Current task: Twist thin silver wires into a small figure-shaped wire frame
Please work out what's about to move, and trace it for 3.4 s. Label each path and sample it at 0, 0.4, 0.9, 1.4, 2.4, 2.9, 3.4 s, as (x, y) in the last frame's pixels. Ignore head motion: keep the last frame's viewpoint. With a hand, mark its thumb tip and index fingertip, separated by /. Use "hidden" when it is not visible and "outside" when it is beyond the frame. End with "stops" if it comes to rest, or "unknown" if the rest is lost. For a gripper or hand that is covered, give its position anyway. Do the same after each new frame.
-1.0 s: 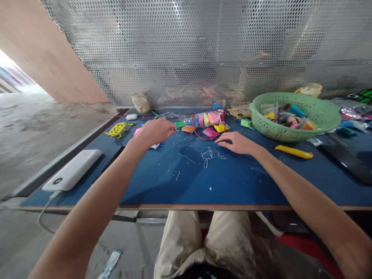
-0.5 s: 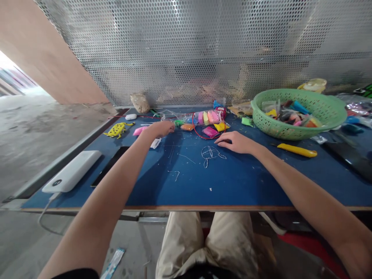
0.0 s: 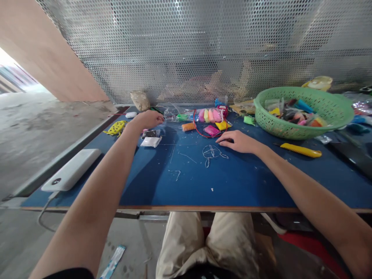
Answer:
straight thin silver wire: hidden (162, 133) (175, 116) (221, 108) (227, 123) (233, 94) (231, 118)
figure-shaped silver wire frame: (211, 153) (211, 153) (211, 153) (211, 153) (211, 153) (214, 155) (212, 130)
left hand: (163, 124)/(164, 121) (168, 135)/(167, 134) (175, 116)/(177, 113) (221, 100)/(222, 95) (210, 137)/(211, 135) (211, 155)/(207, 151) (203, 132)/(203, 133)
right hand: (221, 144)/(216, 144) (221, 145)/(216, 144) (220, 144)/(215, 144) (223, 130)/(220, 125) (226, 129)/(225, 130) (229, 127)/(227, 112) (234, 123)/(233, 111)

